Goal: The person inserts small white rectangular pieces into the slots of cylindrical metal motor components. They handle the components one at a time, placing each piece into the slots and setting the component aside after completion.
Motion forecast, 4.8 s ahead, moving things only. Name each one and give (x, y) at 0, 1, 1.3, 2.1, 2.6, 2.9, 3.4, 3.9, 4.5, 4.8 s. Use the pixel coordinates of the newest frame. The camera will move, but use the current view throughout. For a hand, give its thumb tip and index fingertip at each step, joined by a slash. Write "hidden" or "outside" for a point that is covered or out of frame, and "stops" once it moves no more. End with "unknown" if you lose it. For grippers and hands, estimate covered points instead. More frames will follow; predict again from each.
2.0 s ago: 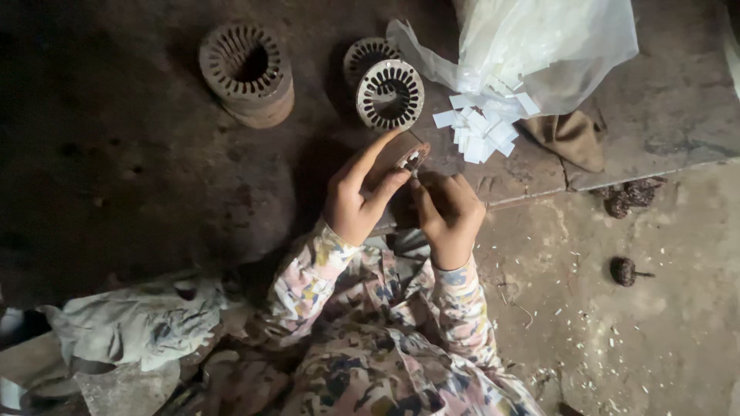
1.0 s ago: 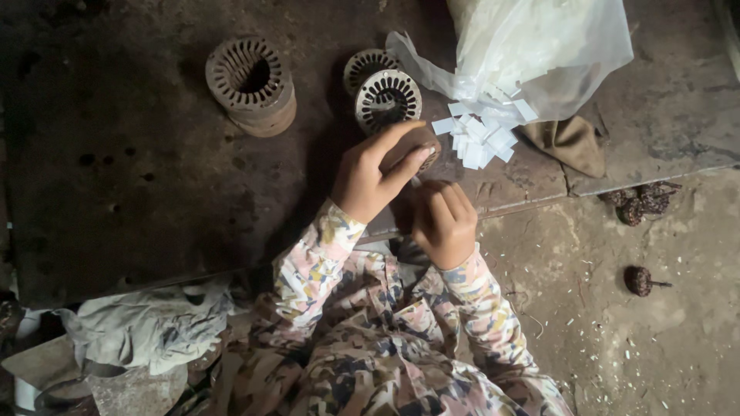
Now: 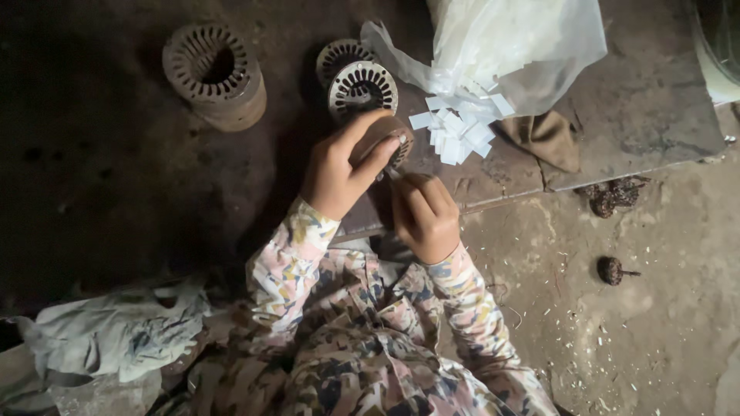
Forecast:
rusty stator core with white slot liners: (386, 144) (387, 143) (394, 148) (399, 150) (394, 171) stops
small white insulation piece: hidden hidden hidden (485, 149) (410, 165) (396, 163) (400, 166) (391, 162) (424, 167) (438, 170)
left hand: (393, 142)/(387, 114) (397, 145)/(394, 113) (409, 160)/(407, 124) (407, 160)/(390, 109) (391, 173)/(383, 153) (386, 174)/(378, 156) (386, 168)/(382, 160) (379, 164)/(359, 166) (377, 177)/(366, 172) (400, 162)/(414, 152)
right hand: (401, 193)/(399, 180) (397, 175)/(409, 168) (450, 155)/(464, 147) (480, 156)/(496, 134) (425, 175)/(441, 145) (410, 166)/(415, 153) (415, 168)/(418, 164) (413, 168)/(416, 166) (400, 205)/(398, 181) (446, 189)/(449, 169)

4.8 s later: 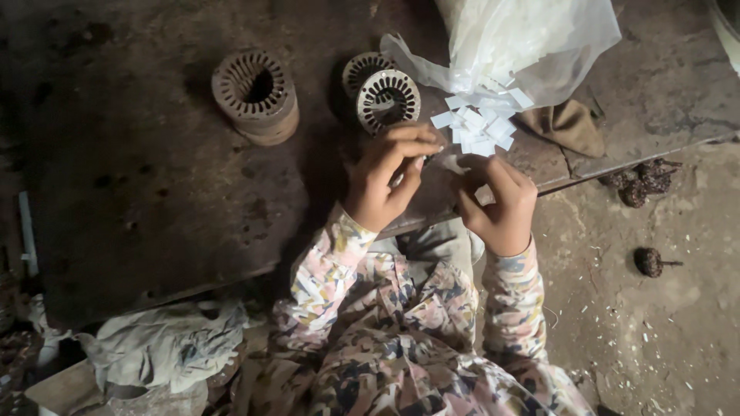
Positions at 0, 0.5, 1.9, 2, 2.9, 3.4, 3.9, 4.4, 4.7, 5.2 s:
rusty stator core with white slot liners: (412, 162) (416, 155) (415, 146) (415, 148) (423, 145) (423, 143) (421, 155) (419, 160) (408, 156) (401, 162)
small white insulation piece: (454, 165) (429, 175) (426, 171) (424, 173) (422, 171) hidden hidden hidden hidden hidden
left hand: (418, 158)/(431, 148) (412, 147)/(413, 117) (407, 147)/(407, 120) (412, 145)/(411, 114) (419, 142)/(422, 115) (435, 154)/(432, 117) (411, 175)/(402, 117) (410, 176)/(399, 112) (406, 182)/(397, 122) (400, 184)/(384, 124)
right hand: (463, 184)/(464, 164) (431, 181)/(439, 171) (434, 191)/(433, 176) (434, 204)/(433, 185) (432, 173)/(450, 170) (439, 168)/(463, 146) (444, 173)/(456, 141) (438, 181)/(450, 141) (423, 173)/(427, 131) (416, 176)/(420, 138)

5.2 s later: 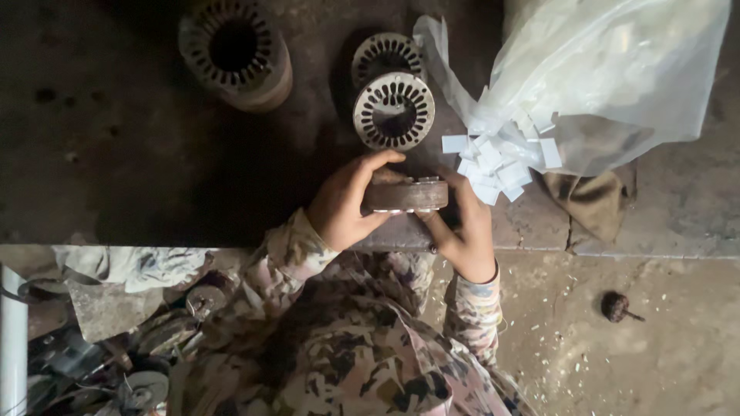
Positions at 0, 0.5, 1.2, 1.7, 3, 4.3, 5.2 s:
rusty stator core with white slot liners: (408, 195) (413, 193) (424, 176) (438, 167) (417, 180) (401, 191) (401, 191)
small white insulation piece: hidden hidden hidden hidden (537, 176) (381, 263) (388, 253)
left hand: (400, 210)/(403, 151) (396, 208)/(407, 146) (428, 226)/(428, 150) (446, 199)/(469, 156) (445, 208)/(461, 183) (369, 268)/(363, 270) (376, 236)/(377, 221)
right hand: (420, 206)/(437, 171) (422, 203)/(438, 168) (437, 209)/(464, 160) (453, 201)/(482, 160) (542, 186)/(555, 165) (404, 269)/(398, 263) (385, 264)/(394, 249)

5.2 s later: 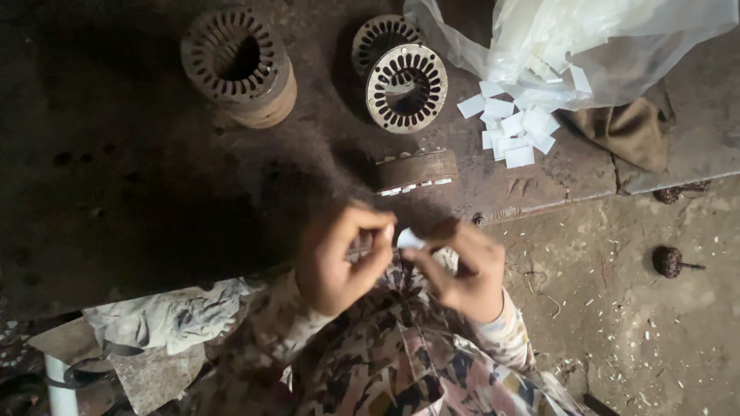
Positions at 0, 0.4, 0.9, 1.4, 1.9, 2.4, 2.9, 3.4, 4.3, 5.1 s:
rusty stator core with white slot liners: (415, 172) (413, 164) (411, 157) (415, 153) (415, 156) (412, 157) (409, 155) (412, 151) (418, 161) (412, 157)
small white insulation piece: (409, 240) (428, 187) (428, 182) (427, 176) (426, 178) (424, 179) (420, 177) hidden hidden hidden
left hand: (392, 227)/(390, 213) (401, 190)/(384, 142) (406, 191)/(381, 136) (406, 180)/(387, 124) (403, 181)/(388, 128) (401, 181)/(386, 128) (398, 179)/(383, 128) (397, 176)/(381, 124) (416, 197)/(402, 126) (409, 190)/(391, 131)
right hand: (408, 252)/(414, 236) (431, 196)/(442, 187) (429, 196)/(430, 181) (432, 200)/(435, 177) (427, 193)/(426, 177) (432, 201)/(433, 188) (425, 203)/(428, 185) (429, 193)/(424, 172) (502, 142)/(514, 124) (480, 134)/(480, 117)

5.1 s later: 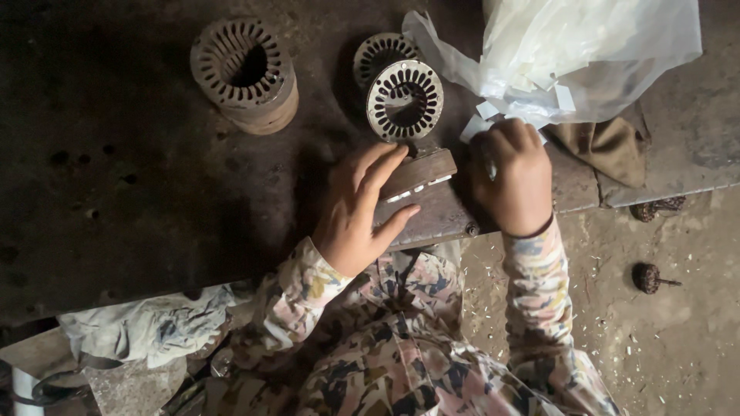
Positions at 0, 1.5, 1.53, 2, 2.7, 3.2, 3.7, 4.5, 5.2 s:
rusty stator core with white slot liners: (416, 176) (416, 176) (416, 176) (416, 176) (416, 176) (412, 172) (427, 165) (415, 168) (415, 177)
small white insulation piece: (474, 128) (424, 257) (424, 258) (417, 265) (431, 199) (426, 185) (424, 186) (420, 186) hidden
left hand: (413, 208)/(400, 152) (406, 265)/(407, 249) (407, 266)/(407, 252) (405, 274)/(392, 275) (393, 211)/(361, 168) (410, 196)/(398, 148) (439, 184)/(435, 135) (415, 174)/(409, 132) (426, 193)/(418, 152)
right hand: (476, 157)/(477, 142) (437, 263)/(439, 254) (438, 263)/(439, 255) (436, 268)/(432, 263) (443, 216)/(448, 201) (434, 195)/(440, 185) (441, 199)/(444, 185) (439, 198)/(439, 189) (439, 193)/(439, 182)

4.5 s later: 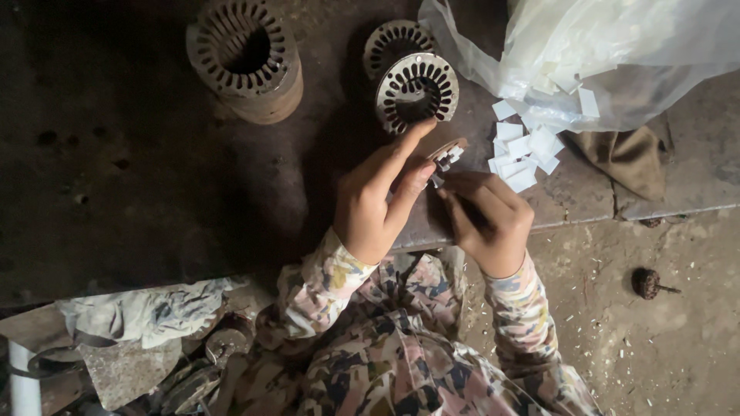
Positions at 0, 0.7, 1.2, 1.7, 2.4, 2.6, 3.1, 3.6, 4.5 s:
rusty stator core with white slot liners: (430, 161) (431, 170) (399, 206) (162, 178) (114, 138) (114, 148) (114, 159) stops
pale slotted metal stator core: (416, 95) (416, 95) (416, 95) (416, 95) (416, 95) (416, 95) (430, 86) (469, 140) (422, 167)
left hand: (429, 167)/(427, 122) (440, 188)/(435, 143) (404, 211)/(374, 149) (229, 185)/(192, 155) (184, 155)/(160, 138) (192, 161)/(154, 132) (401, 138)/(418, 112) (443, 164)/(444, 127) (418, 166)/(409, 134)
right hand: (450, 193)/(451, 184) (450, 188)/(451, 176) (448, 186)/(457, 183) (458, 186)/(465, 182) (456, 177)/(463, 173) (451, 180)/(459, 176) (457, 182)/(462, 178) (495, 173)/(505, 170) (550, 165)/(570, 150)

